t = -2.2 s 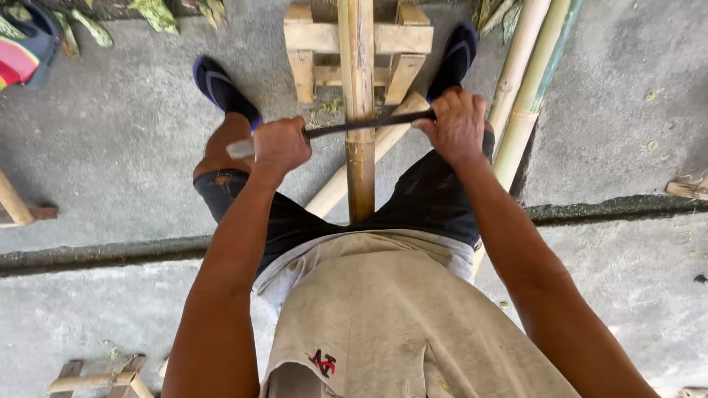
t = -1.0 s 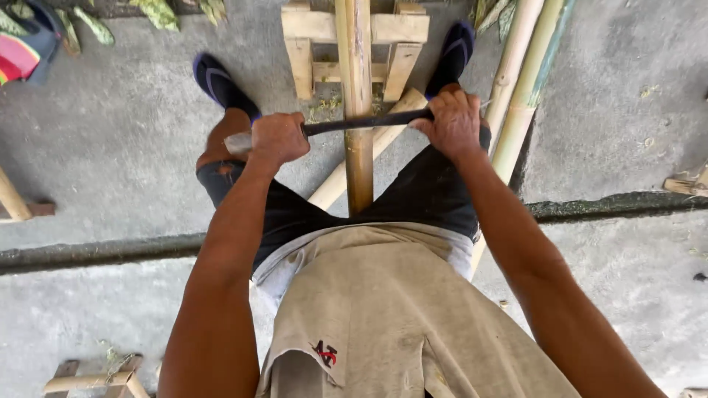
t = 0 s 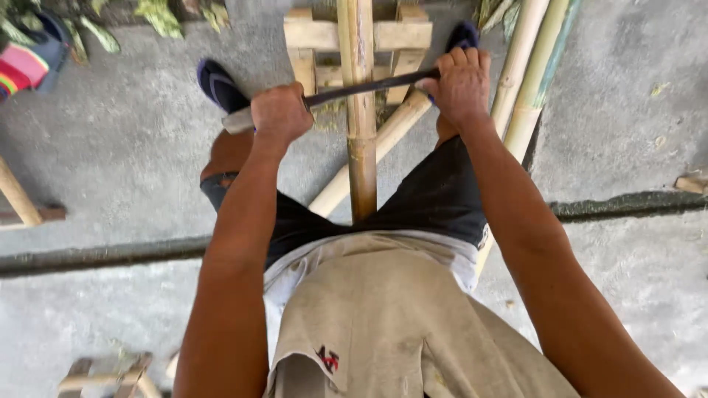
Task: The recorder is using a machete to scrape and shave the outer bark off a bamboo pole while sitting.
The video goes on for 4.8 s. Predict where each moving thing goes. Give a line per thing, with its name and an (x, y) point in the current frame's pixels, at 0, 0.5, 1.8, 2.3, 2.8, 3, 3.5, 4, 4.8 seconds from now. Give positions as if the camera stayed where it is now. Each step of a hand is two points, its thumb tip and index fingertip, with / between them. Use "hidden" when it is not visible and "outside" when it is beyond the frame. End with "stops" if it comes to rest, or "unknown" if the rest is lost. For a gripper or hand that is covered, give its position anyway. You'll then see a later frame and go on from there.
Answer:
machete with long dark blade: (363, 87) (362, 102) (369, 111) (368, 84) (365, 106) (362, 110) (363, 111) (366, 41) outside
left hand: (298, 107)/(296, 102) (307, 123)/(304, 116) (308, 128)/(306, 123) (305, 101)/(304, 92) (305, 132)/(305, 118) (305, 134)/(303, 123) (302, 130)/(301, 120) (303, 67)/(295, 57) outside
right hand: (417, 86)/(444, 71) (419, 96)/(439, 79) (423, 103)/(443, 89) (430, 83)/(457, 68) (430, 107)/(452, 89) (430, 109)/(449, 93) (426, 111)/(443, 94) (422, 38)/(450, 23) outside

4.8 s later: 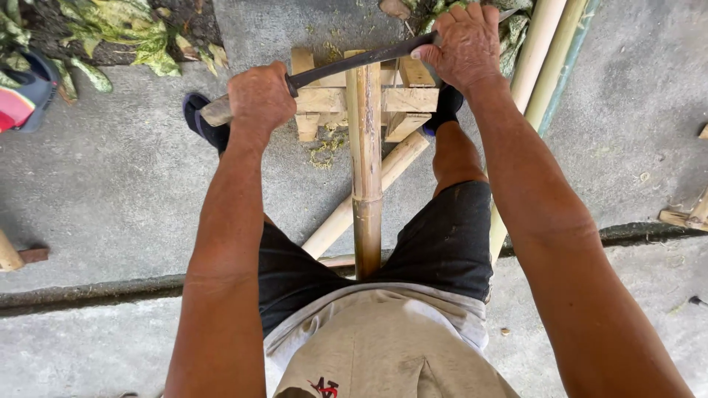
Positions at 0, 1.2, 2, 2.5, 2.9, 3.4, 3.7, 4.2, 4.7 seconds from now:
machete with long dark blade: (356, 61) (353, 94) (354, 127) (358, 86) (363, 85) (366, 65) (358, 95) (357, 165) (364, 55)
left hand: (286, 91)/(281, 83) (282, 116)/(276, 106) (288, 146)/(281, 135) (287, 116)/(282, 104) (291, 119)/(286, 112) (289, 97)/(283, 90) (291, 123)/(285, 118) (293, 176)/(287, 171) (290, 89)/(282, 78)
right hand: (413, 53)/(443, 25) (405, 74)/(431, 60) (405, 108)/(428, 95) (412, 83)/(436, 63) (419, 80)/(445, 63) (416, 65)/(451, 45) (412, 91)/(442, 80) (406, 155)/(430, 142) (423, 55)/(451, 38)

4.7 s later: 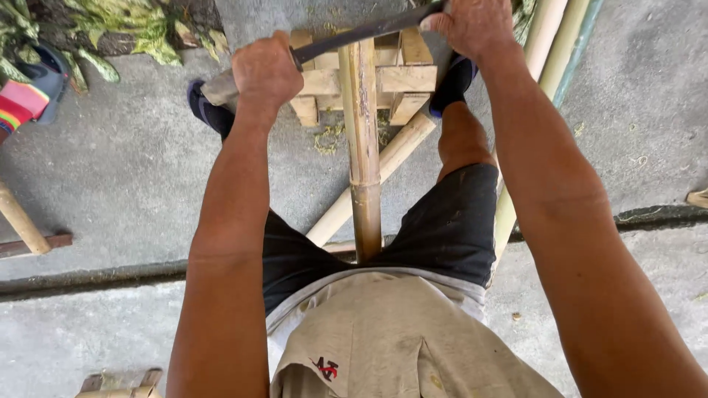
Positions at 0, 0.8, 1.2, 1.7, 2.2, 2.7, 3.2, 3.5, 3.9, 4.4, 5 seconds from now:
machete with long dark blade: (361, 32) (365, 163) (365, 96) (356, 91) (354, 99) (355, 96) (346, 79) (345, 73) (353, 108) (345, 74) (349, 82)
left hand: (287, 70)/(279, 59) (297, 184)/(296, 180) (293, 130)/(288, 126) (286, 118)/(281, 115) (284, 116)/(279, 110) (281, 114)/(280, 114) (281, 119)/(277, 108) (278, 115)/(278, 104) (281, 124)/(280, 115) (283, 110)/(282, 101) (285, 107)/(281, 99)
right hand: (422, 30)/(451, 12) (408, 160)/(427, 132) (402, 94)/(423, 51) (404, 88)/(422, 42) (403, 91)/(416, 48) (405, 77)/(416, 29) (391, 64)/(408, 27) (395, 65)/(412, 29) (400, 91)/(415, 45) (398, 69)/(419, 26) (403, 68)/(422, 23)

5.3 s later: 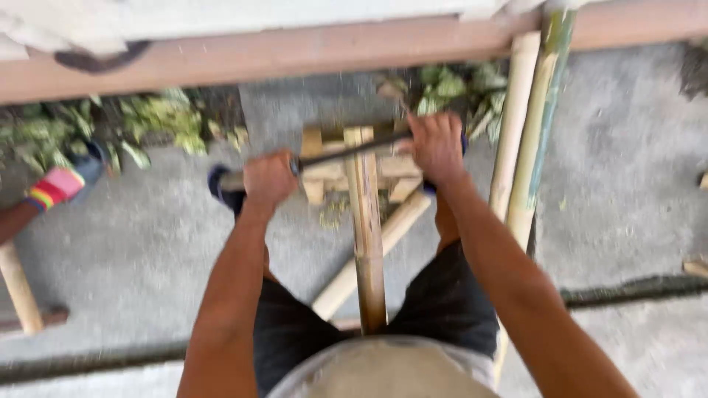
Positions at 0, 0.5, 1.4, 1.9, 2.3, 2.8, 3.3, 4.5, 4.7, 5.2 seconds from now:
machete with long dark blade: (351, 150) (342, 130) (344, 138) (344, 142) (339, 145) (352, 163) (348, 152) (360, 242) (362, 224) (357, 176)
left hand: (295, 171)/(290, 164) (289, 170)/(283, 169) (283, 166)/(281, 156) (285, 164)/(277, 167) (284, 164)/(281, 156) (290, 185)/(288, 181) (291, 180)/(287, 173) (304, 254)/(305, 248) (308, 244)/(309, 233) (305, 202)/(295, 196)
right hand: (398, 141)/(411, 104) (385, 131)/(397, 94) (387, 130)/(401, 99) (393, 140)/(410, 112) (392, 134)/(406, 124) (393, 164)/(414, 155) (391, 146)/(409, 131) (400, 241)/(415, 224) (402, 221)/(420, 208) (396, 169)/(410, 147)

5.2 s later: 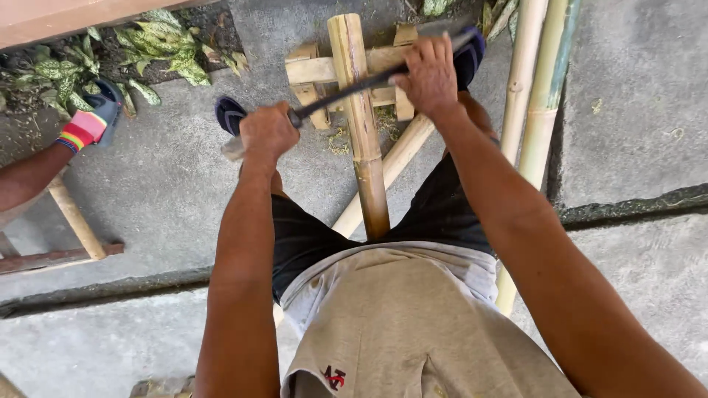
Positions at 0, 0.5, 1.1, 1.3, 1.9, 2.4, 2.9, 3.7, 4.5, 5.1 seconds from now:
machete with long dark blade: (347, 91) (349, 88) (354, 112) (357, 121) (352, 138) (355, 151) (348, 122) (354, 140) (351, 139) (350, 144)
left hand: (294, 123)/(284, 118) (297, 117)/(290, 115) (302, 137)/(298, 136) (304, 151)/(299, 151) (303, 163)/(301, 158) (304, 166)/(303, 162) (297, 145)/(291, 143) (303, 160)/(300, 152) (298, 154)/(297, 145) (300, 165)/(299, 158)
right hand: (391, 79)/(406, 50) (391, 76)/(404, 55) (398, 105)/(412, 84) (398, 115)/(410, 91) (398, 133)/(410, 108) (406, 144)/(417, 121) (395, 109)/(405, 89) (406, 135)/(414, 115) (405, 129)/(413, 109) (406, 119)/(414, 100)

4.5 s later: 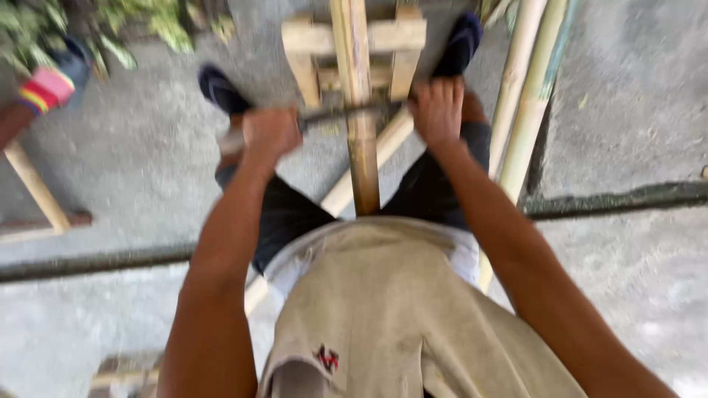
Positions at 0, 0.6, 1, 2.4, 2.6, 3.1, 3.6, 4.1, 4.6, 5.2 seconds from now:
machete with long dark blade: (348, 112) (346, 118) (349, 131) (283, 119) (290, 126) (273, 131) (314, 112) (316, 82) (317, 88) (321, 93)
scraped bamboo pole: (357, 103) (357, 103) (357, 103) (357, 103) (357, 103) (373, 106) (369, 110) (366, 87) (367, 97) (371, 112)
left hand: (292, 125)/(291, 116) (294, 137)/(293, 130) (291, 154)/(292, 146) (291, 201)/(281, 201) (292, 205)/(280, 203) (306, 204)/(296, 203) (344, 171)/(337, 171) (345, 150)/(337, 153) (346, 146)/(339, 148) (353, 153)/(341, 150)
right hand: (404, 104)/(414, 83) (406, 94)/(414, 74) (404, 124)/(412, 97) (367, 88)/(379, 44) (371, 145)/(397, 114) (354, 164)/(388, 145) (355, 168)/(384, 146) (354, 158)/(380, 137) (358, 164)/(371, 138) (499, 178)/(504, 165)

